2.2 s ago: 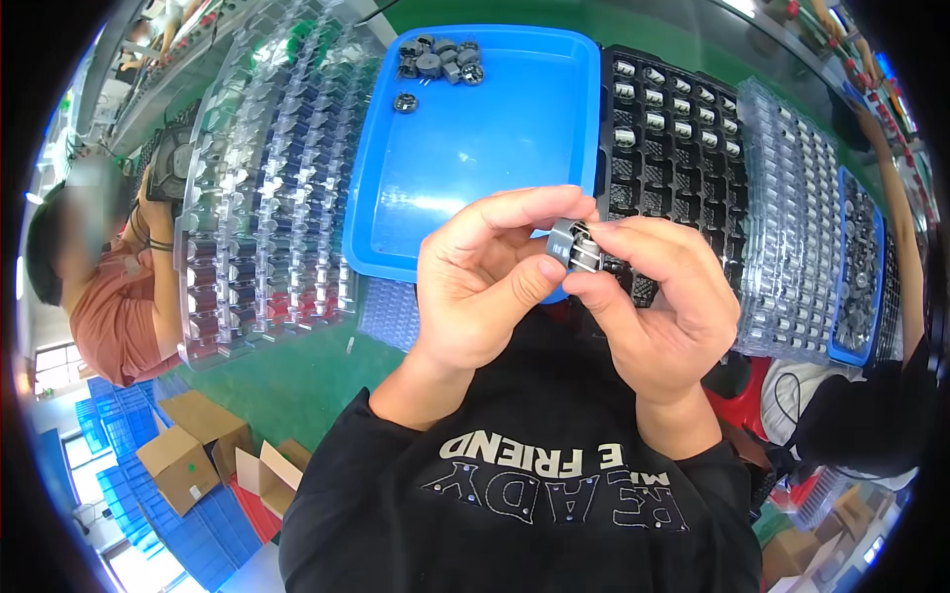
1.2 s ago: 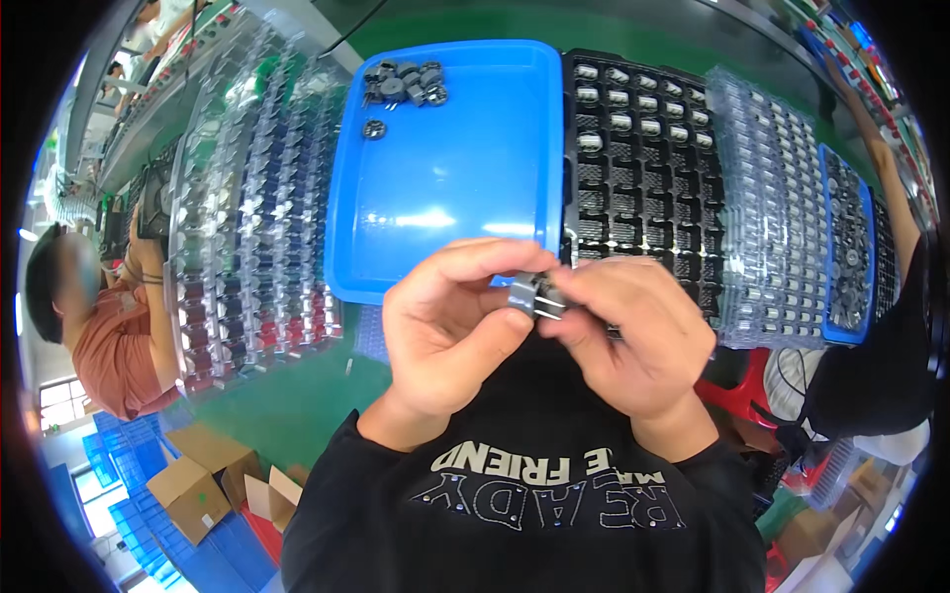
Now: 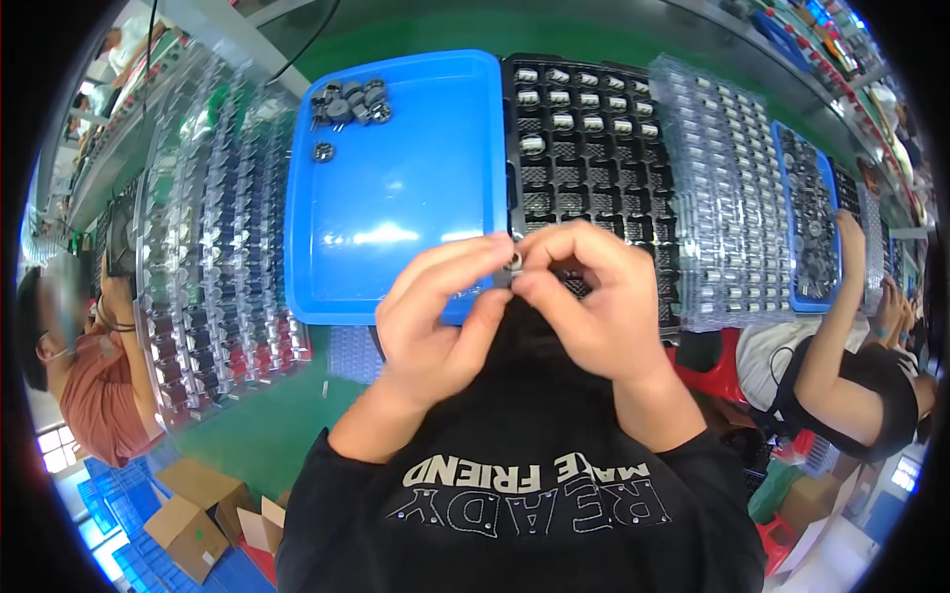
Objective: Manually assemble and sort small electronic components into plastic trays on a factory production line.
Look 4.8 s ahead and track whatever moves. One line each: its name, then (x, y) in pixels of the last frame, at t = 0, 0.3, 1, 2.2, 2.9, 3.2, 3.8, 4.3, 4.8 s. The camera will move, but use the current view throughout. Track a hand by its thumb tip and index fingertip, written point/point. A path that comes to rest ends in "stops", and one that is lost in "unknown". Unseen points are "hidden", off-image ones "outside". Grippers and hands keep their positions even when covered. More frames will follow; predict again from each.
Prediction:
gray round two-pin plug: (508, 268) (531, 218) (565, 145) stops
gray round two-pin plug: (324, 151) (328, 152) (342, 159) (484, 228) (478, 258) (483, 257) hidden hidden hidden
gray round two-pin plug: hidden hidden hidden hidden hidden hidden hidden (419, 183) (412, 229)
small silver insert: hidden hidden hidden (515, 226) (510, 259) (511, 256) hidden hidden hidden
left hand: (495, 287)/(486, 235) (338, 175)/(321, 137) (340, 174)/(333, 144) (462, 215)/(481, 200) (480, 256)/(485, 194) (489, 270)/(483, 209) (398, 116)/(393, 98) (423, 189)/(419, 169) (403, 231)/(406, 207)
right hand: (528, 272)/(538, 263) (588, 143)/(590, 137) (727, 265)/(745, 245) (521, 243)/(517, 213) (494, 279)/(517, 233) (505, 275)/(528, 253) (543, 99)/(538, 99) (558, 128)/(557, 108) (732, 266)/(748, 260)

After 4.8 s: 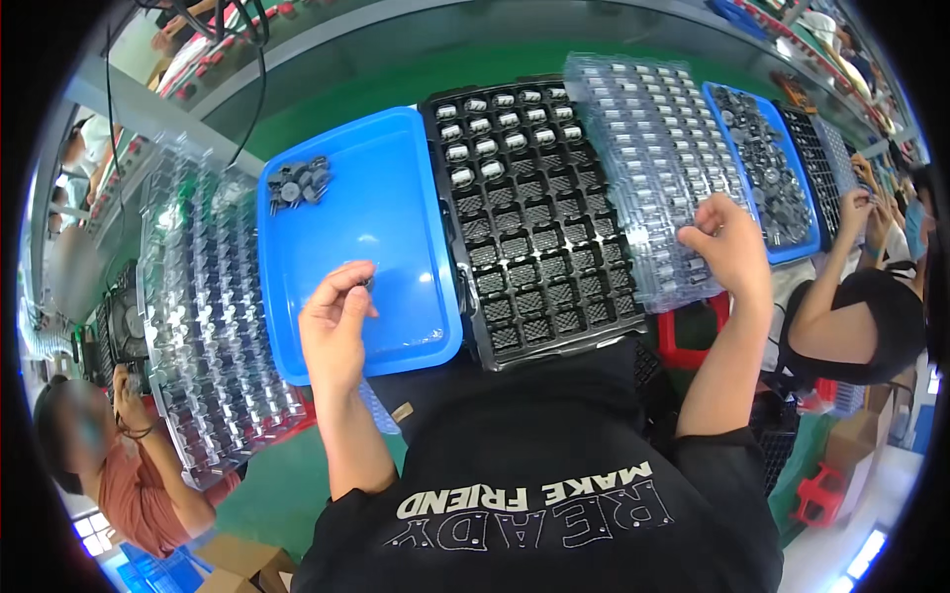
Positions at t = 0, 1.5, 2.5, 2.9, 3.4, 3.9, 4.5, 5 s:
gray round two-pin plug: (365, 282) (441, 313) (498, 194) (514, 163) stops
gray round two-pin plug: hidden hidden hidden (312, 174) (348, 266) (451, 289) (464, 302) (530, 262)
small silver insert: hidden hidden hidden hidden hidden (552, 277) (482, 306) hidden
left hand: (359, 286)/(358, 263) (432, 326)/(436, 276) (321, 173)/(324, 162) (303, 178)/(302, 172) (340, 272)/(345, 249) (445, 300)/(457, 253) (461, 315)/(463, 268) (395, 227)/(390, 196)
right hand: (686, 236)/(701, 226) (444, 338)/(441, 299) (530, 156)/(530, 151) (648, 197)/(661, 172) (683, 211)/(679, 196) (554, 283)/(555, 253) (473, 322)/(476, 287) (538, 259)/(546, 254)

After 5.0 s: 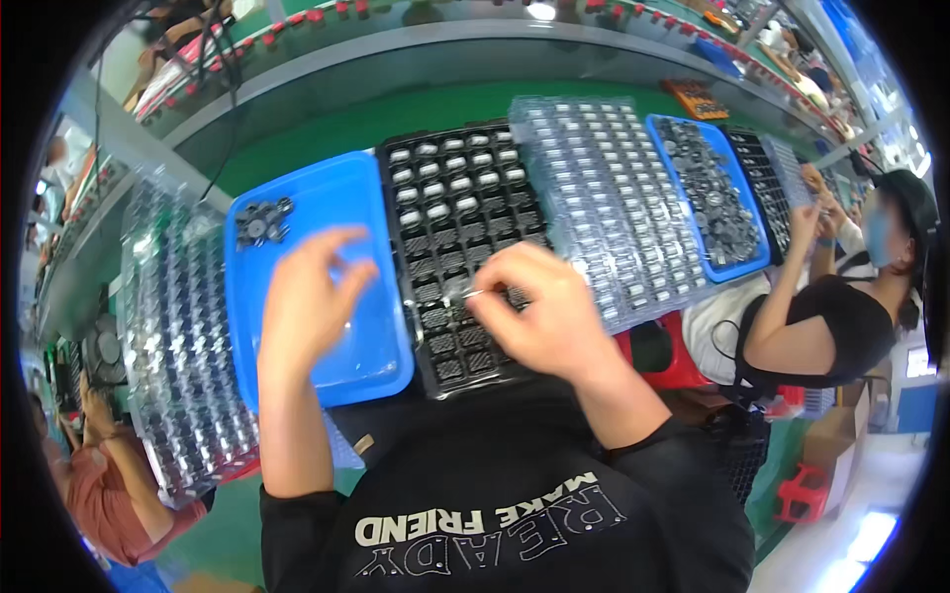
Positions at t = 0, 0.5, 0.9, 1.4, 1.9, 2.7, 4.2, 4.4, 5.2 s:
gray round two-pin plug: (475, 294) (491, 246) (500, 217) stops
gray round two-pin plug: hidden hidden (262, 243) (258, 226) (258, 254) (427, 321) hidden hidden (493, 196)
orange fixture board: (696, 99) (696, 99) (696, 99) (696, 99) (696, 99) (696, 99) (696, 99) (696, 99) (601, 83)
small silver insert: hidden hidden hidden hidden (637, 293) (443, 323) hidden hidden hidden
left hand: (356, 263)/(352, 234) (286, 226)/(280, 216) (259, 229)/(253, 228) (249, 235)/(253, 221) (274, 259)/(268, 235) (425, 345)/(424, 292) (376, 365)/(362, 332) (364, 368)/(355, 339) (341, 363)/(333, 335)
right hand: (484, 292)/(491, 286) (524, 214)/(520, 208) (556, 241)/(549, 203) (631, 292)/(652, 283) (641, 307)/(638, 289) (448, 332)/(441, 307) (514, 196)/(510, 194) (516, 185)/(505, 175) (647, 96)/(639, 94)

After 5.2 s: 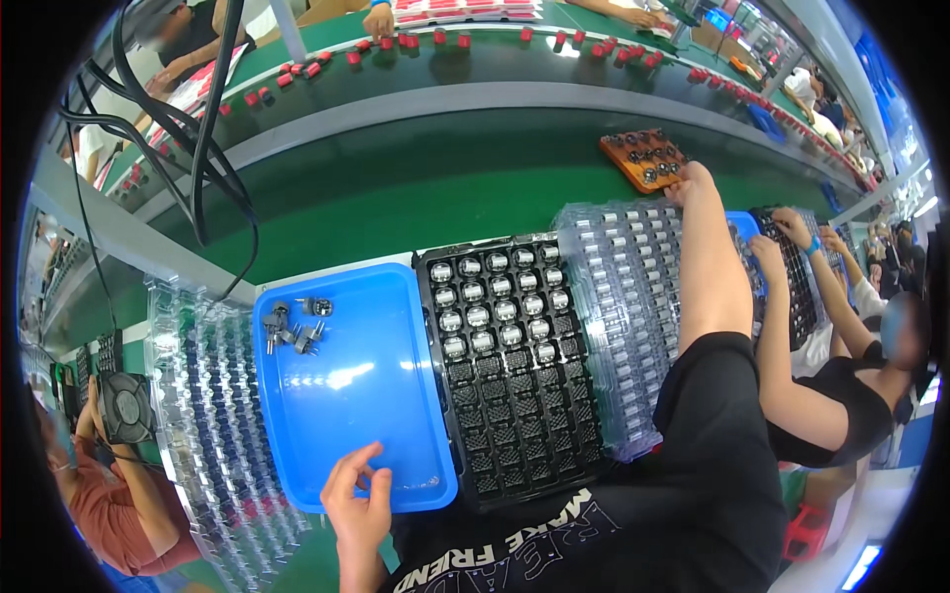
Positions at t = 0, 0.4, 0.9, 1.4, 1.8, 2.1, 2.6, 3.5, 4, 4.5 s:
orange fixture board: (647, 159) (642, 132) (478, 278) (384, 425) (385, 432) (388, 423) (417, 366) (489, 58) (487, 78) hidden
left hand: (383, 470)/(375, 447) (390, 478)/(382, 455) (391, 436)/(324, 397) (431, 425)/(363, 378) (369, 338)/(327, 280) (374, 308)/(373, 282) (364, 376)/(352, 358) (408, 467)/(373, 413) (386, 453)/(372, 425) (350, 435)/(341, 417)
right hand: (689, 169)/(680, 165) (667, 141)/(659, 127) (545, 221)/(525, 221) (413, 328)/(431, 271) (416, 346)/(426, 280) (427, 346)/(433, 284) (466, 284)/(469, 245) (527, 55)/(522, 53) (540, 51)/(532, 51) (709, 360)/(700, 324)

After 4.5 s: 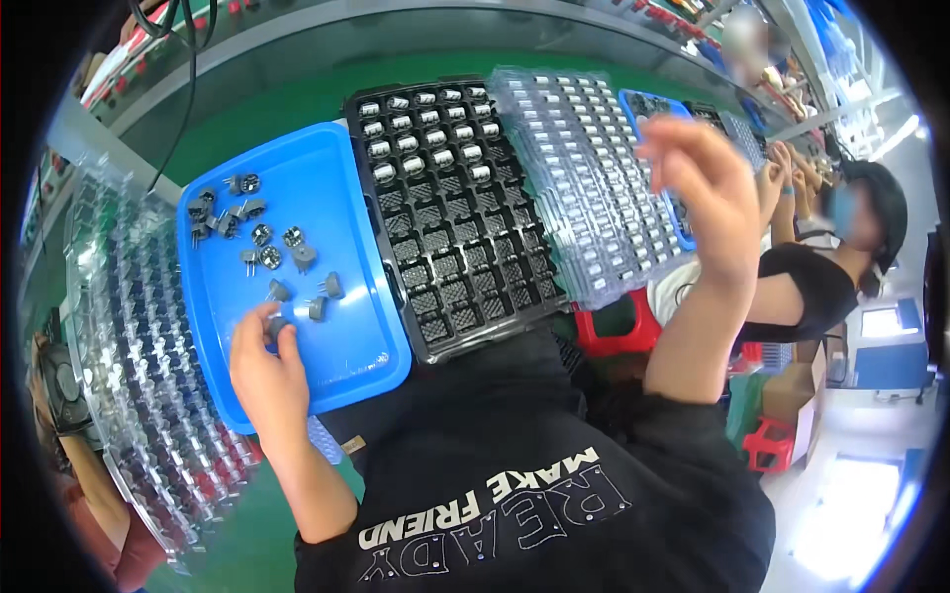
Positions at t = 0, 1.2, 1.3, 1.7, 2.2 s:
gray round two-pin plug: (276, 325) (298, 312) (298, 316) (326, 312) (386, 326)
left hand: (286, 332)/(274, 309) (305, 323)/(284, 298) (302, 326)/(284, 298) (315, 324)/(314, 275) (378, 350)/(374, 290)
right hand: (666, 148)/(648, 123) (624, 280)/(637, 269) (624, 278)/(632, 273) (647, 267)/(644, 261) (426, 324)/(416, 293)

